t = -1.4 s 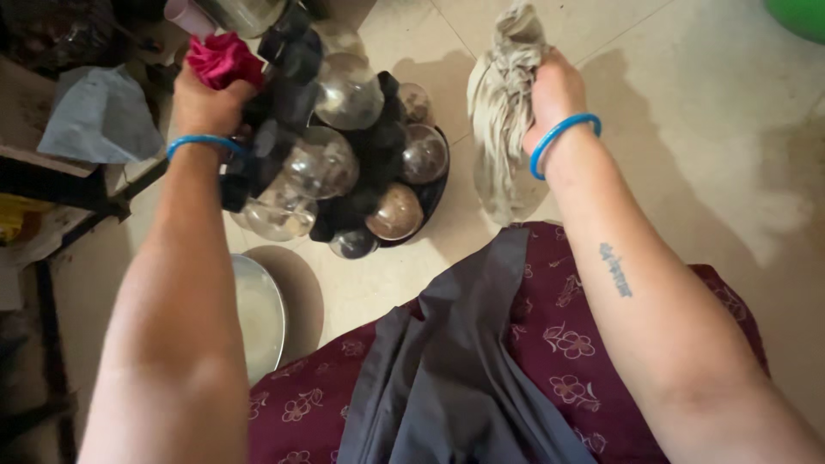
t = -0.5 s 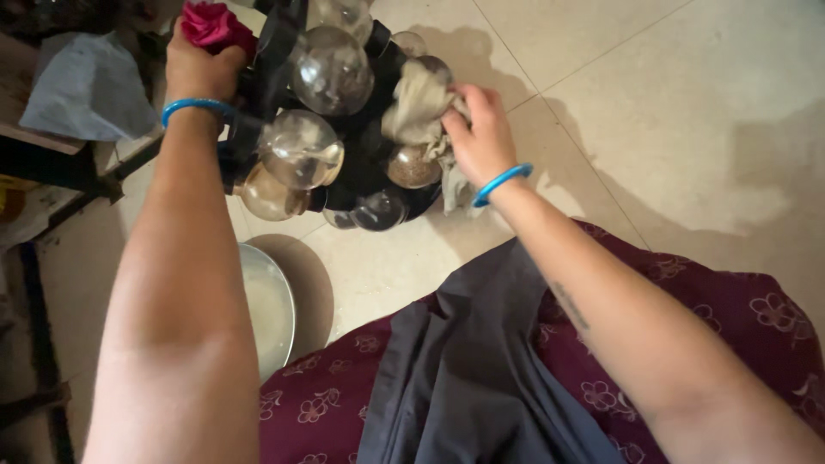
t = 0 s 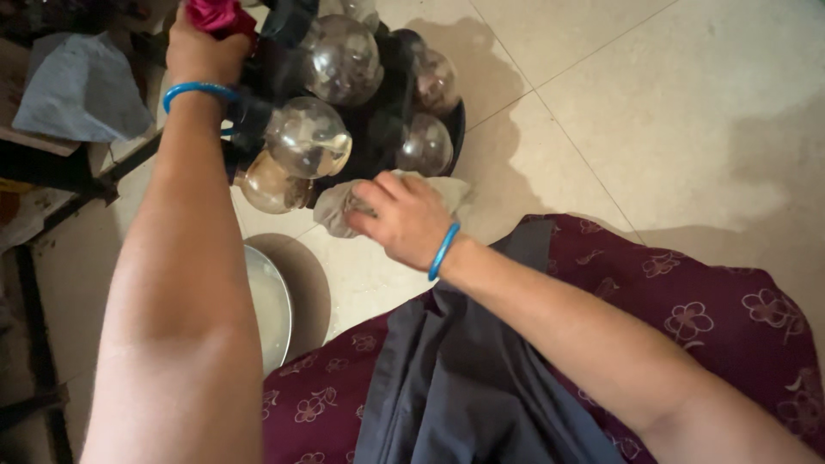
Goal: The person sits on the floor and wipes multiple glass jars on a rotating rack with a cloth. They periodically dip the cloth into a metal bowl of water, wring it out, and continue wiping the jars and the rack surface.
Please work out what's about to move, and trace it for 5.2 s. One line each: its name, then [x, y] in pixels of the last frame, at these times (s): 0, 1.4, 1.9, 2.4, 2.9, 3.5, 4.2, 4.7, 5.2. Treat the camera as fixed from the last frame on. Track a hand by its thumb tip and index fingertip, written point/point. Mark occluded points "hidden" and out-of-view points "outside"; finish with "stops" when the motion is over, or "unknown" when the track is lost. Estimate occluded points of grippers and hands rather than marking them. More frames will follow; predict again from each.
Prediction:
beige wiping cloth: [351, 206] [433, 110] [316, 214] [380, 140] [356, 161] [398, 118] [410, 102] [390, 127] [360, 122]
pink cloth: [222, 15] [284, 28] [303, 31] [315, 62] [303, 42] [299, 52] [285, 60] stops
black rotating spice rack with jars: [338, 110] [340, 119] [342, 109] [334, 128] [336, 111] stops
left hand: [243, 40]/[202, 2] [295, 53]/[270, 23] [314, 53]/[285, 26] [332, 81]/[304, 40] [332, 91]/[266, 17] [324, 95]/[264, 16] [341, 114]/[278, 53] [339, 152]/[326, 121] [350, 165]/[327, 131]
right hand: [368, 219]/[348, 214] [445, 92]/[439, 48] [360, 201]/[331, 191] [423, 128]/[394, 103] [401, 141]/[376, 131] [425, 111]/[410, 86] [432, 83]/[430, 53] [399, 131]/[397, 98] [399, 141]/[371, 122]

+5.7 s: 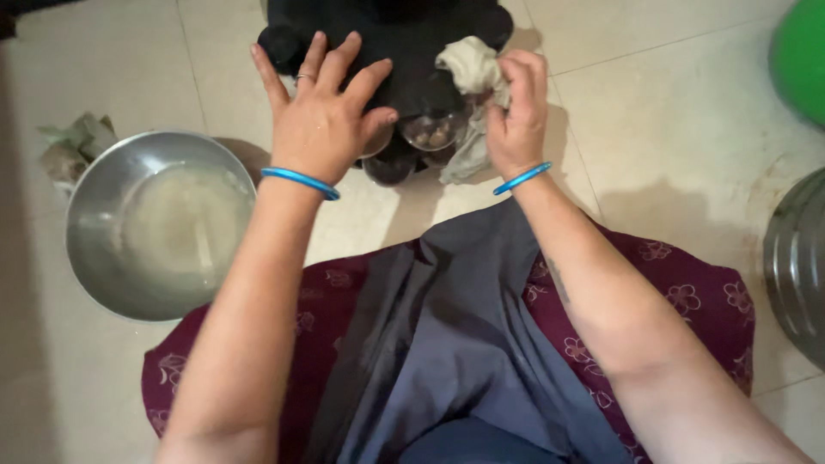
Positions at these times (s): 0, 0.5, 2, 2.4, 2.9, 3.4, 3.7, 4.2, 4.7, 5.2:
beige wiping cloth: [473, 84] [493, 133] [530, 128] [446, 181] [456, 177] [467, 168] [433, 169] [520, 148] [373, 198] [479, 104]
black rotating spice rack with jars: [400, 58] [413, 69] [424, 86] [418, 89] [419, 91] [415, 94] [409, 86] [411, 88] [398, 82] [390, 83]
left hand: [391, 116]/[383, 63] [385, 122]/[329, 62] [357, 163]/[284, 111] [339, 149]/[318, 122] [367, 139]/[327, 119] [348, 127]/[317, 105] [376, 146]/[325, 127] [323, 141]/[287, 117] [298, 122]/[271, 107] [392, 119]/[331, 73]
right hand: [500, 107]/[503, 69] [502, 125]/[512, 81] [528, 126]/[552, 93] [443, 171]/[463, 137] [472, 163]/[467, 139] [476, 141]/[484, 103] [431, 176]/[438, 139] [532, 127]/[524, 105] [398, 210]/[387, 186] [512, 86]/[512, 57]

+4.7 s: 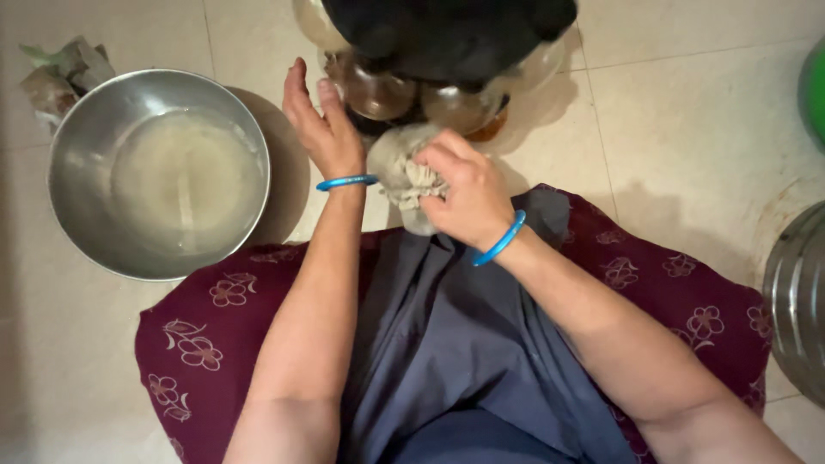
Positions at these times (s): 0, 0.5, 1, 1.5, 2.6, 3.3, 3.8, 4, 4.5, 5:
beige wiping cloth: [406, 174] [537, 90] [461, 111] [533, 84] [513, 87] [517, 171] [574, 173] [575, 159] [458, 190] [465, 190]
round jar of dark spice: hidden hidden hidden hidden [394, 112] [383, 94] [405, 140] [412, 143] [430, 143] [424, 154]
round jar of orange spice: [487, 125] hidden hidden hidden hidden [472, 139] [554, 136] [559, 143] stops
left hand: [328, 79]/[297, 56] [444, 92]/[391, 30] [419, 83]/[364, 25] [444, 79]/[406, 22] [455, 115]/[382, 75] [418, 110]/[363, 72] [412, 159]/[380, 99] [424, 162]/[401, 107] [453, 181]/[421, 113] [403, 116]/[434, 124]
right hand: [430, 190]/[423, 163] [576, 78]/[586, 46] [459, 130]/[464, 32] [565, 73]/[581, 21] [466, 113]/[493, 78] [477, 149]/[472, 107] [549, 140]/[597, 91] [565, 120]/[596, 84] [461, 177]/[471, 118] [444, 188]/[464, 130]

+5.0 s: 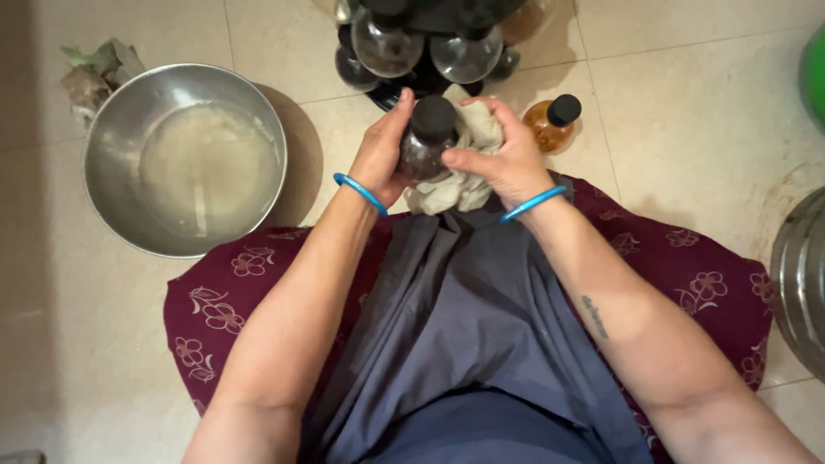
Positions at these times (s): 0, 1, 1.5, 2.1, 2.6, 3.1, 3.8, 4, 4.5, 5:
beige wiping cloth: [464, 161] [505, 194] [481, 175] [413, 119] [473, 121] [473, 128] [444, 101] [439, 109] [432, 105] [431, 124]
round jar of dark spice: [428, 139] [427, 142] [411, 152] [400, 165] stops
left hand: [406, 93]/[435, 103] [404, 111]/[409, 110] [426, 149]/[398, 129] [374, 144]/[362, 108] [388, 94]/[373, 35] [382, 79]/[374, 38] [375, 86]/[380, 64] [373, 80]/[375, 61] [377, 87]/[375, 69] [378, 87]/[371, 73]
right hand: [445, 158]/[462, 106] [506, 154]/[504, 136] [485, 137]/[486, 134] [443, 144]/[423, 118] [402, 127]/[391, 117] [503, 92]/[483, 87] [487, 60]/[455, 49] [479, 65]/[458, 61] [418, 120]/[440, 97] [444, 158]/[428, 132]

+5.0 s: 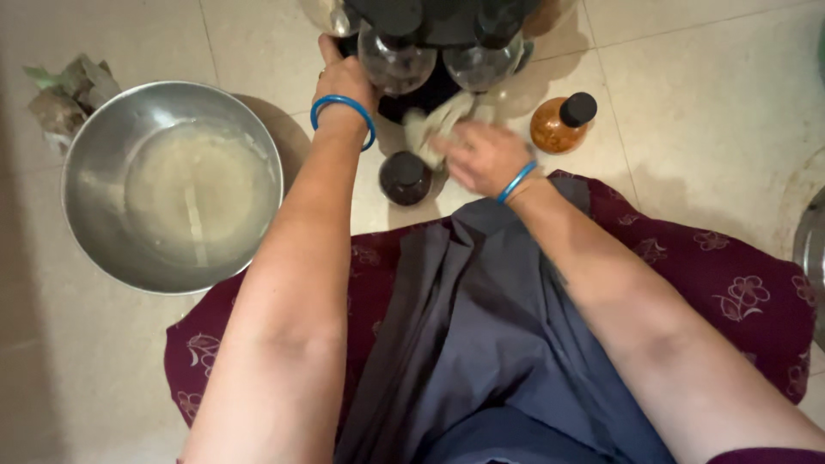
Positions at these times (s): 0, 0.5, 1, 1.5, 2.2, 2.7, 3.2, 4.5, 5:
beige wiping cloth: [436, 126] [476, 116] [446, 141] [454, 121] [462, 129] [454, 159] [500, 180] [512, 154] [509, 140]
round jar of dark spice: [405, 178] [405, 178] [405, 178] [405, 178] [380, 181] [405, 139] [476, 174] [474, 92] [463, 89]
left hand: [374, 86]/[366, 70] [364, 81]/[365, 61] [369, 79]/[366, 58] [372, 74]/[370, 51] [375, 218]/[371, 146] [416, 149]/[381, 112] [479, 195]/[472, 137] [470, 93]/[435, 38] [465, 73]/[431, 21]
right hand: [451, 161]/[433, 135] [417, 139]/[408, 131] [449, 134]/[451, 130] [468, 129]/[452, 113] [455, 144]/[441, 113] [464, 165]/[458, 128] [502, 115]/[479, 121] [522, 67]/[477, 62] [487, 135]/[482, 25]

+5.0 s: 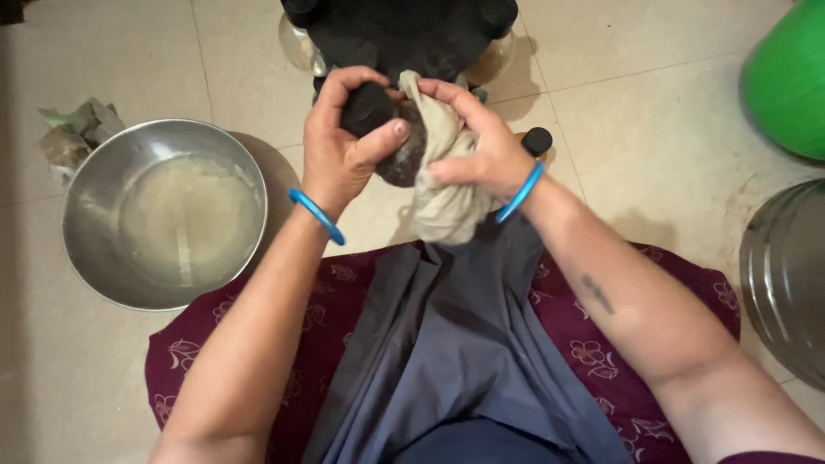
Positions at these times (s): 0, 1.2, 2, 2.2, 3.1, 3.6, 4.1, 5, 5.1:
beige wiping cloth: [447, 174] [450, 198] [448, 167] [429, 160] [453, 158] [479, 182] [469, 201] [432, 196] [426, 191]
round jar of dark spice: [389, 133] [401, 132] [415, 160] [390, 152] [391, 153] [417, 144] [413, 149] [366, 159] [365, 158]
left hand: [402, 121]/[374, 80] [441, 166]/[391, 114] [439, 197]/[384, 83] [429, 193]/[342, 68] [423, 213]/[403, 117] [436, 228]/[416, 110] [453, 218]/[401, 104] [390, 197]/[354, 135] [391, 191]/[350, 134]
right hand: [427, 170]/[419, 82] [449, 127]/[409, 136] [439, 144]/[433, 130] [412, 195]/[422, 139] [430, 211]/[433, 119] [508, 113]/[427, 117] [475, 131]/[441, 133] [422, 168]/[422, 146] [423, 163]/[430, 137]

